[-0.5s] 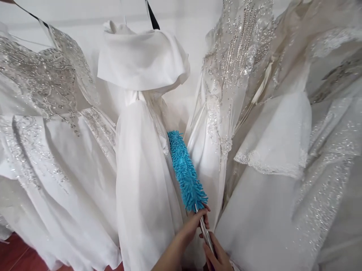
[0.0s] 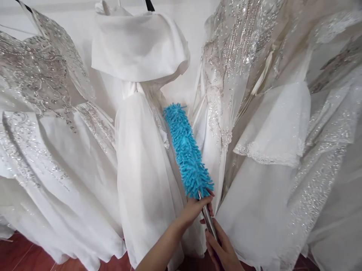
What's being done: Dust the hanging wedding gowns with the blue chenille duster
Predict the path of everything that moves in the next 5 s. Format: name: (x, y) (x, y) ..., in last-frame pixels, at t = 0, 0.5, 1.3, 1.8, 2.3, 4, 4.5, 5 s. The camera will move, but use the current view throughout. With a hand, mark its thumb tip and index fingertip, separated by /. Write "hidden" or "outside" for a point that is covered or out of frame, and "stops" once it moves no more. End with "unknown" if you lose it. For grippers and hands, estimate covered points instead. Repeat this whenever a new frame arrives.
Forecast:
blue chenille duster: (192, 167) (185, 170) (189, 158) (162, 180) (148, 213) (134, 234) (69, 222) (63, 183)
left hand: (211, 196)/(212, 195) (200, 192)/(202, 191) (212, 199)/(211, 205) (194, 204)/(197, 201) (177, 218)/(178, 218) (166, 238)/(165, 235) (87, 244)/(90, 243) (64, 213)/(74, 216)
right hand: (206, 229)/(199, 219) (196, 221)/(193, 214) (203, 221)/(201, 207) (198, 231)/(193, 225) (191, 247)/(184, 240) unknown

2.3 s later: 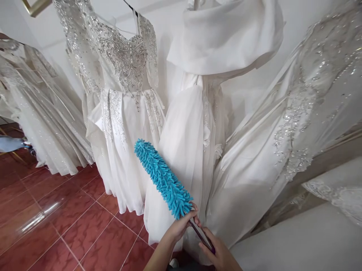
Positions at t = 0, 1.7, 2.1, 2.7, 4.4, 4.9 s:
blue chenille duster: (172, 191) (158, 199) (123, 168) (125, 142) (130, 144) (128, 156)
left hand: (197, 210)/(197, 211) (182, 218)/(181, 216) (130, 187)/(131, 187) (123, 161)/(126, 165) unknown

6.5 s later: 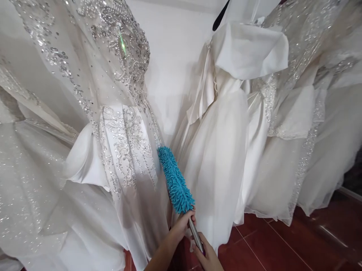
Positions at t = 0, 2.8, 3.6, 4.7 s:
blue chenille duster: (180, 193) (164, 176) (151, 207) (50, 186)
left hand: (197, 210)/(196, 212) (204, 223)/(208, 225) (190, 237)/(193, 234) (45, 232)/(40, 249)

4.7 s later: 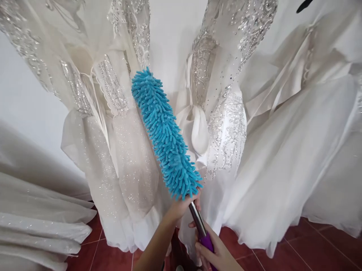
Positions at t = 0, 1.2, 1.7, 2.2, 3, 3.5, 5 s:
blue chenille duster: (174, 157) (189, 171) (198, 172) (172, 158) (157, 206) (130, 190) (95, 178)
left hand: (201, 189)/(196, 203) (214, 200)/(214, 209) (219, 193)/(219, 200) (209, 197)/(208, 202) (179, 207)/(179, 207) unknown

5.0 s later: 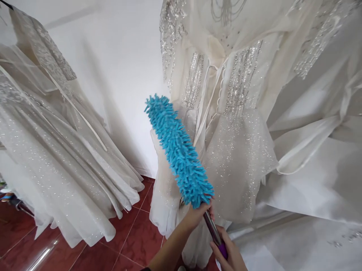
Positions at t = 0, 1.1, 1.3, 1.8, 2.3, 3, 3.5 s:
blue chenille duster: (186, 166) (207, 167) (202, 153) (183, 188) (174, 188) (185, 179) (173, 195)
left hand: (212, 200)/(213, 200) (240, 209)/(238, 216) (229, 189)/(228, 193) (203, 203)/(201, 204) (198, 203)/(197, 205) (202, 191)/(202, 191) (192, 204)/(191, 204)
right hand: (211, 242)/(207, 228) (228, 239)/(223, 227) (222, 224)/(217, 214) (212, 243)/(204, 235) (208, 248)/(200, 236) (209, 229)/(204, 221) unknown

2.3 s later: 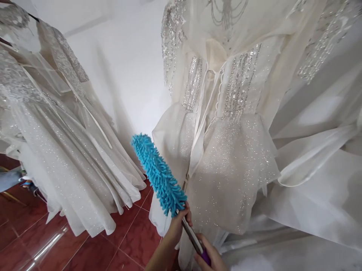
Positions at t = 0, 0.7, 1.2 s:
blue chenille duster: (168, 190) (180, 182) (167, 196)
left hand: (189, 207)/(188, 209) (194, 195)/(195, 195) (183, 207)/(184, 207)
right hand: (194, 253)/(188, 240) (198, 234)/(195, 226) unknown

